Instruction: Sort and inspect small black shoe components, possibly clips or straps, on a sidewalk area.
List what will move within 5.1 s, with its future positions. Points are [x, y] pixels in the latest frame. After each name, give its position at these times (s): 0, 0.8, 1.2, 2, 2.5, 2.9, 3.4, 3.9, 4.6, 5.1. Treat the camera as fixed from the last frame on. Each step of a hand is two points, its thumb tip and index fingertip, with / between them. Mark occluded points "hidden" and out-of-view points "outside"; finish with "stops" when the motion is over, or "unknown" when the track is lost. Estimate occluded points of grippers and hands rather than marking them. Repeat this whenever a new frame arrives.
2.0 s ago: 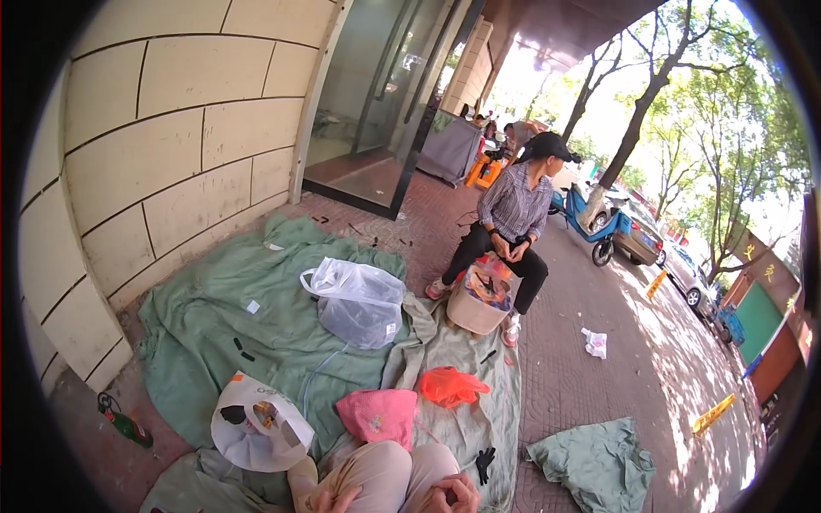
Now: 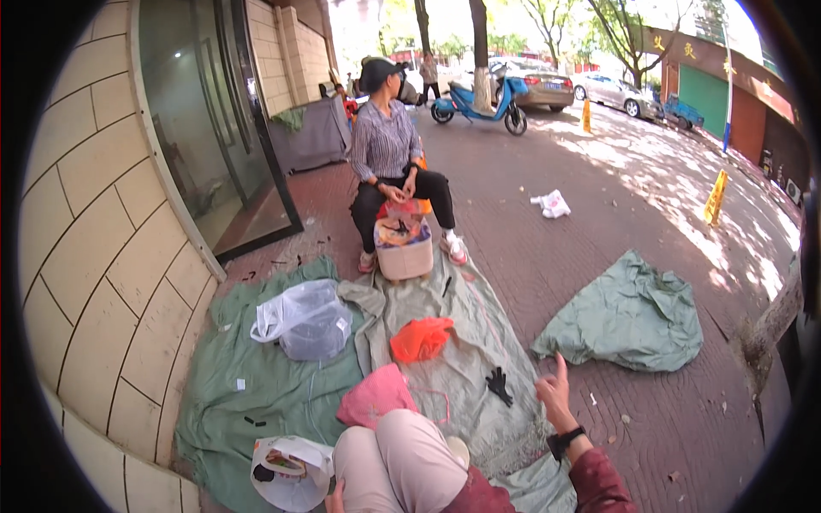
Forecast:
left hand: [367, 512]/[337, 485] outside/[342, 489] outside/[343, 492] outside/[362, 489] outside/[357, 489] outside/[347, 489] stops
right hand: [538, 383]/[558, 354] [467, 439]/[463, 436] [416, 465]/[410, 458] [410, 465]/[402, 459] stops

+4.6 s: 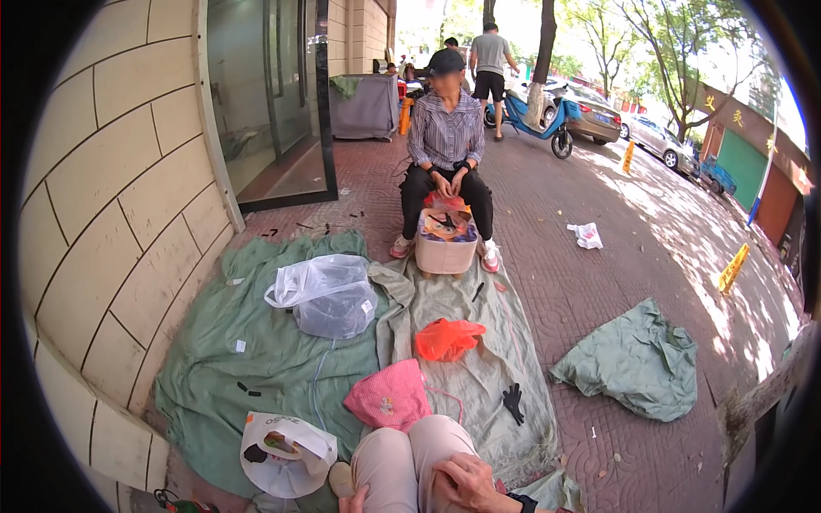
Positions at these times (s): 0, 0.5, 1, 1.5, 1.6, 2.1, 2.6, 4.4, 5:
right hand: [442, 478]/[440, 470] [444, 475]/[441, 468] [444, 474]/[441, 467] [546, 420]/[566, 397] [569, 415]/[590, 396] [548, 426]/[547, 416] [439, 468]/[439, 463] [444, 468]/[442, 461] [450, 467]/[445, 462]

